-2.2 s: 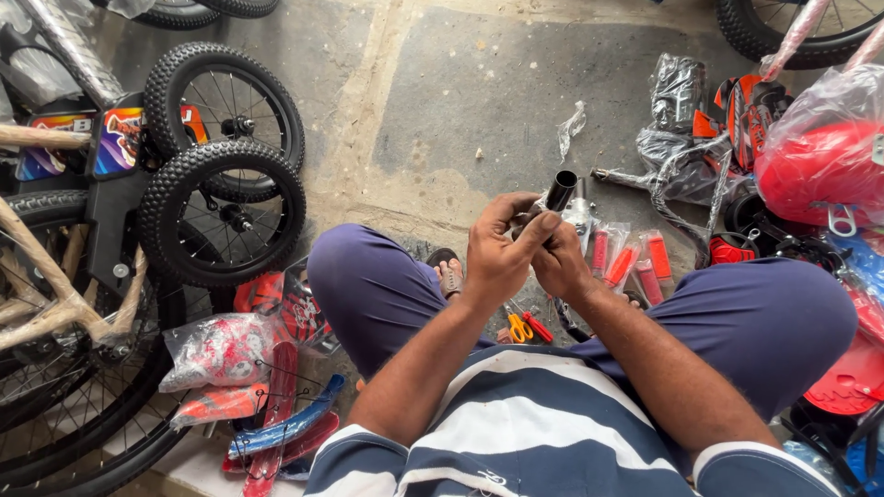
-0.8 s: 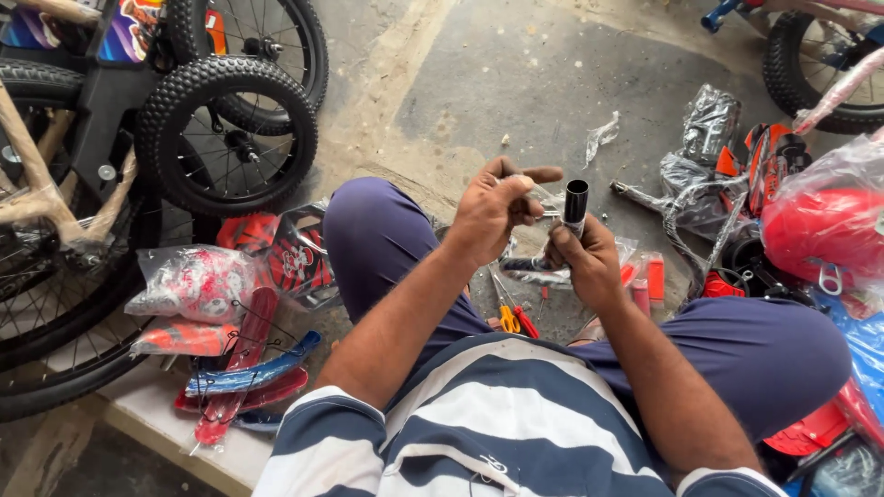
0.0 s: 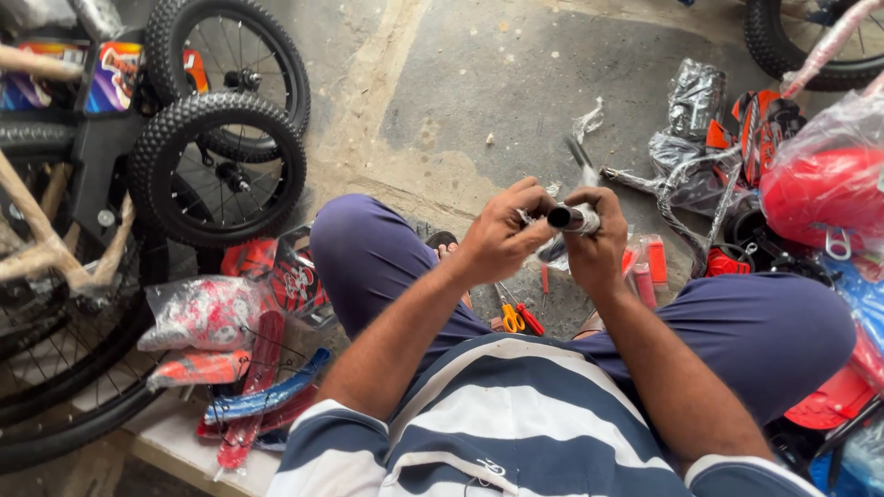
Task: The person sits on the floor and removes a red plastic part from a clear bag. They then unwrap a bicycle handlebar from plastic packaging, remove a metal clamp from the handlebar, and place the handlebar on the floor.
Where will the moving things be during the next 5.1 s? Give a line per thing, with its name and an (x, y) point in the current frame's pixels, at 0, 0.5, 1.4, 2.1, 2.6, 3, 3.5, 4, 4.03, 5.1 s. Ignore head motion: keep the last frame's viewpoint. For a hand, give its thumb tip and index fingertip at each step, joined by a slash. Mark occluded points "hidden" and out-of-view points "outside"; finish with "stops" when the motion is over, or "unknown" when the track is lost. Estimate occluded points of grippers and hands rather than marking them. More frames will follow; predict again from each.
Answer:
small black handlebar with stem: (573, 228) (561, 257) (598, 229) (608, 235) (578, 233) (579, 231) (580, 230) (553, 222) stops
torn strip of clear plastic wrap: (580, 218) (575, 223) (539, 213) (529, 206) (550, 203) (519, 210) (529, 215) (506, 200) (502, 198) (547, 241)
left hand: (560, 220)/(554, 223) (555, 202)/(555, 205) (545, 240)/(517, 178) (508, 196)/(514, 189) (538, 214)/(542, 202) (529, 206)/(521, 184) (524, 200)/(526, 199) (508, 190)/(520, 187) (509, 192)/(519, 188) (563, 216)/(583, 205)
right hand: (556, 212)/(573, 204) (548, 233)/(552, 227) (540, 212)/(560, 218) (513, 232)/(536, 217) (539, 203)/(552, 197) (529, 215)/(543, 203) (534, 218)/(542, 202) (539, 215)/(541, 200) (542, 213)/(541, 199) (606, 218)/(558, 192)

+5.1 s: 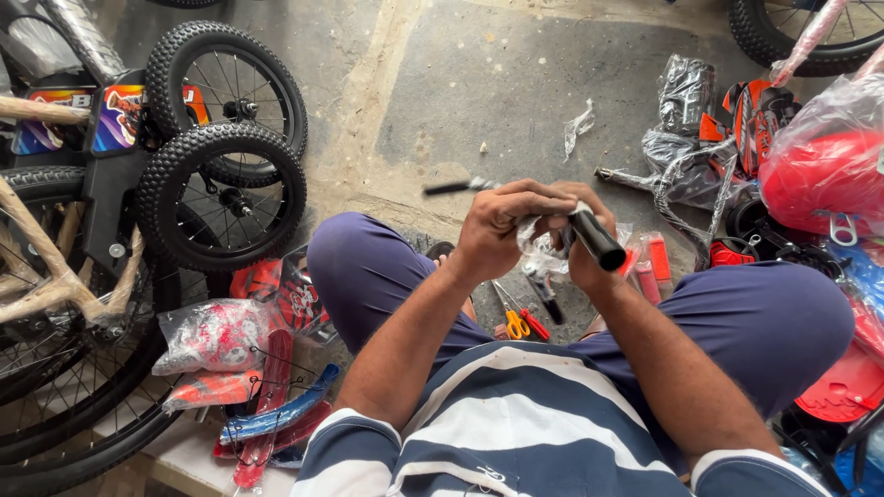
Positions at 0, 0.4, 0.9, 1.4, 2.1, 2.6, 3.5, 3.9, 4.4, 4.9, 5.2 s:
small black handlebar with stem: (546, 232) (541, 226) (509, 286) (508, 250) (495, 268) (495, 260) (522, 203) (531, 189) (541, 185) (609, 166) (580, 179)
torn strip of clear plastic wrap: (539, 246) (512, 229) (497, 264) (477, 243) hidden hidden (494, 200) (497, 190) (526, 225) (606, 329) hidden
left hand: (553, 220)/(571, 209) (521, 216)/(530, 218) (503, 266)/(510, 261) (499, 268)/(480, 222) (480, 280)/(466, 270) (477, 251)/(464, 250) (504, 231)/(494, 235) (494, 201)/(489, 213) (515, 186)/(512, 205) (593, 309)/(598, 297) (543, 245)/(522, 241)
right hand: (596, 219)/(550, 196) (546, 260)/(533, 204) (506, 298)/(508, 265) (492, 264)/(495, 216) (485, 285)/(474, 255) (481, 262)/(474, 247) (507, 213)/(494, 180) (507, 203)/(500, 173) (496, 199)/(495, 171) (608, 105)/(604, 98) (574, 149)/(579, 122)

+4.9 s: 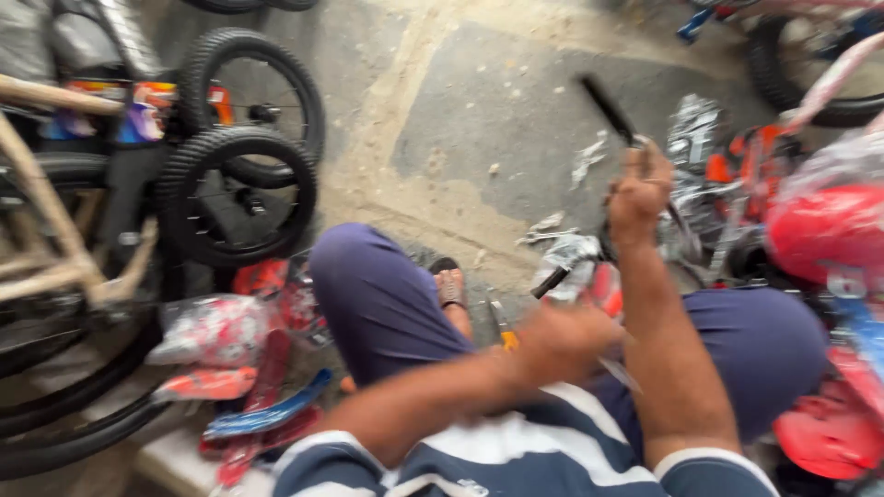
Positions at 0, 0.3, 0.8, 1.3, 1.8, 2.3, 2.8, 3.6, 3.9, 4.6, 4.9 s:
small black handlebar with stem: (628, 207) (599, 217) (594, 257) (581, 284) (611, 314) (540, 198) (515, 214) stops
large plastic-wrapped handlebar: (707, 228) (707, 228) (707, 228) (707, 228) (707, 228) (707, 228) (707, 228) (710, 225) (688, 187) (674, 243) (676, 252)
orange and black printed plastic plate: (760, 166) (760, 166) (760, 166) (760, 166) (760, 166) (760, 166) (760, 166) (760, 166) (706, 121) (762, 49) (801, 83)
torn strip of clear plastic wrap: (617, 370) hidden hidden hidden hidden hidden hidden hidden outside stops
left hand: (604, 347)/(609, 336) (557, 278)/(535, 272) (575, 248)/(575, 221) (544, 216)/(545, 209) (476, 85)/(414, 48) (501, 136)/(481, 107) (523, 146)/(507, 111) (523, 160)/(509, 132) (543, 193)/(539, 159) (581, 240)/(581, 220) (576, 273)/(582, 256)
right hand: (629, 147)/(625, 140) (593, 187)/(601, 161) (561, 250)/(562, 205) (563, 282)/(564, 259) (619, 322)/(626, 298) (536, 235)/(536, 230) (510, 281)/(498, 269) (704, 294)/(749, 287) (686, 256)/(724, 238) (877, 175)/(840, 172) (803, 170)/(823, 164)

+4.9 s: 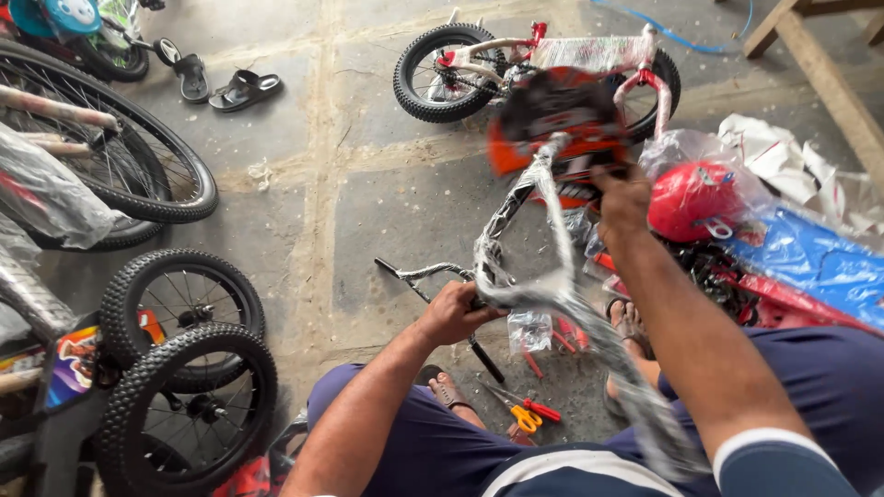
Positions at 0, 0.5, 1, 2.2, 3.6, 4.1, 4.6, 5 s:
large plastic-wrapped handlebar: (532, 255) (491, 218) (512, 225) (560, 211) (499, 203) (518, 194) (534, 199) (534, 201)
orange and black printed plastic plate: (559, 124) (744, 172) (732, 185) hidden hidden hidden hidden hidden
left hand: (503, 315)/(500, 300) (469, 288)/(453, 291) (517, 335)/(505, 334) (459, 270)/(471, 259) (470, 283)/(481, 271) (486, 287)/(486, 272) (486, 297)/(495, 285) (491, 304)/(495, 288)
right hand: (599, 170)/(608, 161) (760, 207)/(761, 211) (544, 257)/(565, 193) (596, 163)/(562, 209) (515, 259)/(505, 241) stops

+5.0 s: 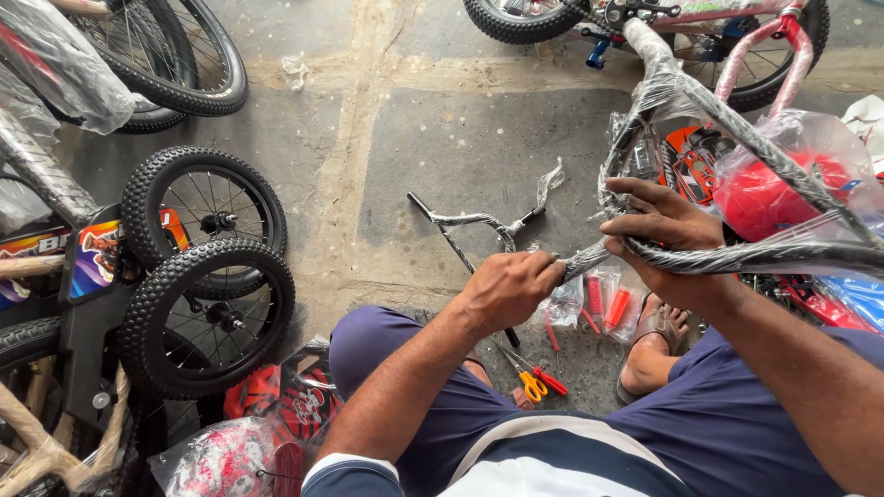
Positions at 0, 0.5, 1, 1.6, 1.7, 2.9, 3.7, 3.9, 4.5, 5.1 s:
large plastic-wrapped handlebar: (693, 200) (677, 200) (693, 185) (691, 228) (687, 228) (678, 192) (666, 174) (657, 173) (617, 188) (596, 202)
left hand: (549, 277)/(559, 261) (543, 267)/(542, 265) (549, 274)/(567, 269) (556, 254)/(556, 260) (551, 247)/(559, 254) (519, 208)/(532, 227) (496, 216)/(512, 221) (513, 225)/(527, 217) (563, 318)/(565, 307) (549, 285)/(544, 285)
right hand: (608, 244)/(607, 228) (615, 254)/(618, 235) (624, 243)/(631, 222) (654, 216)/(660, 214) (651, 215)/(661, 212) (591, 157)/(601, 170) (566, 171)/(577, 178) (563, 181)/(573, 185) (538, 240)/(551, 246) (532, 244)/(543, 243)

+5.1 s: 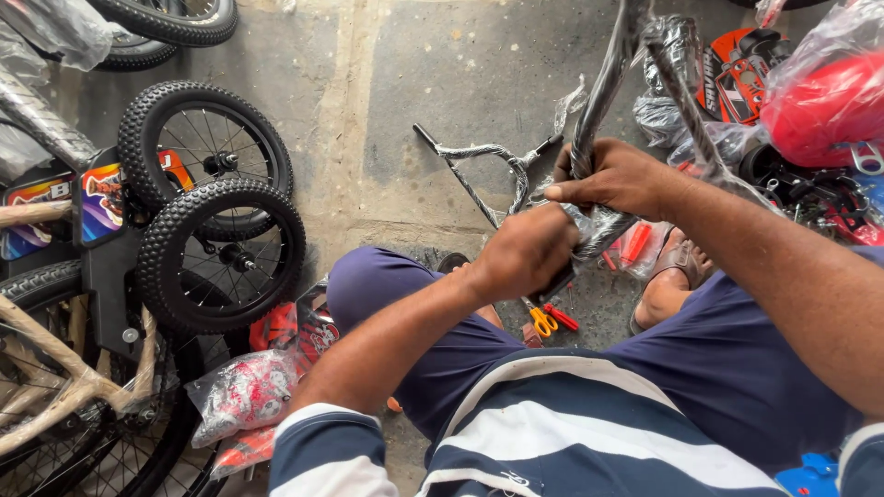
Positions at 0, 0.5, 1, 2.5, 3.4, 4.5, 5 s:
large plastic-wrapped handlebar: (628, 145) (653, 147) (666, 145) (747, 112) (684, 151) stops
left hand: (570, 239)/(564, 240) (567, 228)/(590, 236) (574, 204)/(577, 219) (623, 274)/(631, 275) (582, 212)/(573, 221) (577, 212)/(579, 204) (558, 208)/(578, 208)
right hand: (553, 194)/(566, 192) (569, 173)/(573, 176) (570, 148)/(582, 150) (655, 58)/(678, 64) (580, 119)/(599, 124) (582, 123)/(592, 125) (603, 119)/(613, 116)

